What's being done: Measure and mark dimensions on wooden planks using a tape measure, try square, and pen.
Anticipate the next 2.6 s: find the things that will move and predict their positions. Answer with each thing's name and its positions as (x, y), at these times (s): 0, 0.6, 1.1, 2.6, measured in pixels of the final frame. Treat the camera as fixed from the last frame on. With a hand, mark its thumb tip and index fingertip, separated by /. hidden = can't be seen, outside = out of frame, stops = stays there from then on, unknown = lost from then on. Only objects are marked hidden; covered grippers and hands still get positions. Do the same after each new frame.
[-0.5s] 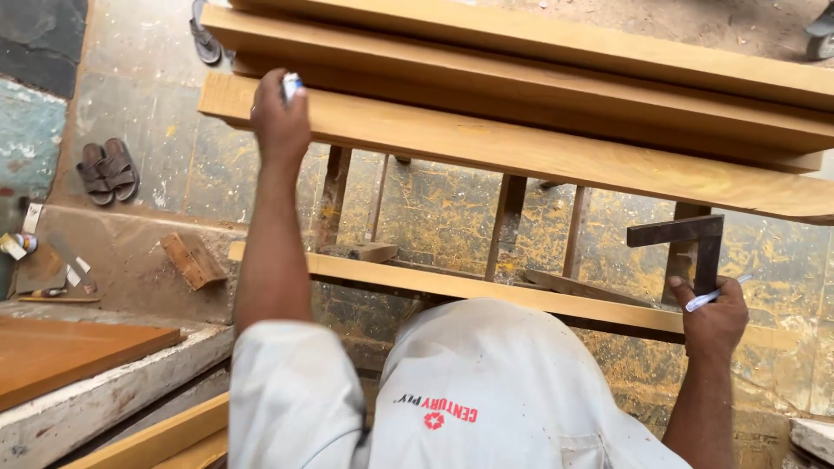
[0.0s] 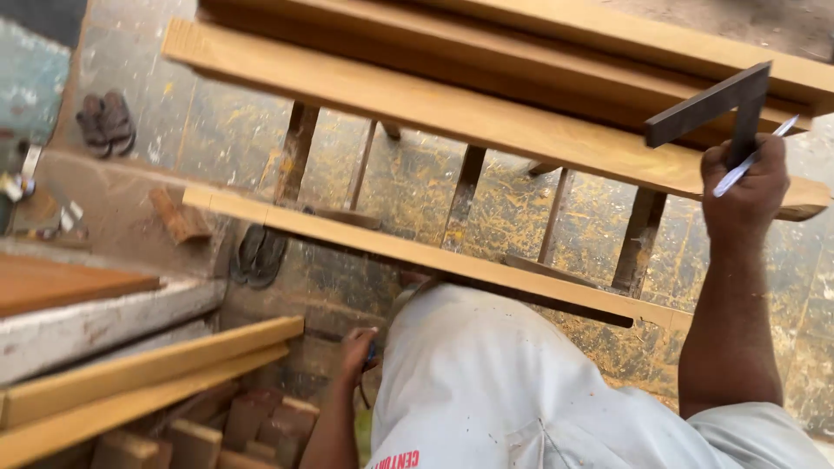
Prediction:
small tape measure: (370, 354) (420, 380) hidden hidden
dark metal try square: (738, 94) (650, 142) (649, 135) (649, 135)
white and blue pen: (753, 158) (706, 170) (667, 217) (615, 224)
long narrow wooden strip with pen marks: (463, 266) (463, 266) (463, 266) (485, 191)
left hand: (373, 328)/(373, 331) (445, 356)/(442, 358) (450, 352)/(437, 361) (407, 181)/(407, 156)
right hand: (713, 160)/(729, 164) (658, 191)/(698, 175) (626, 237)/(647, 219) (598, 231)/(595, 222)

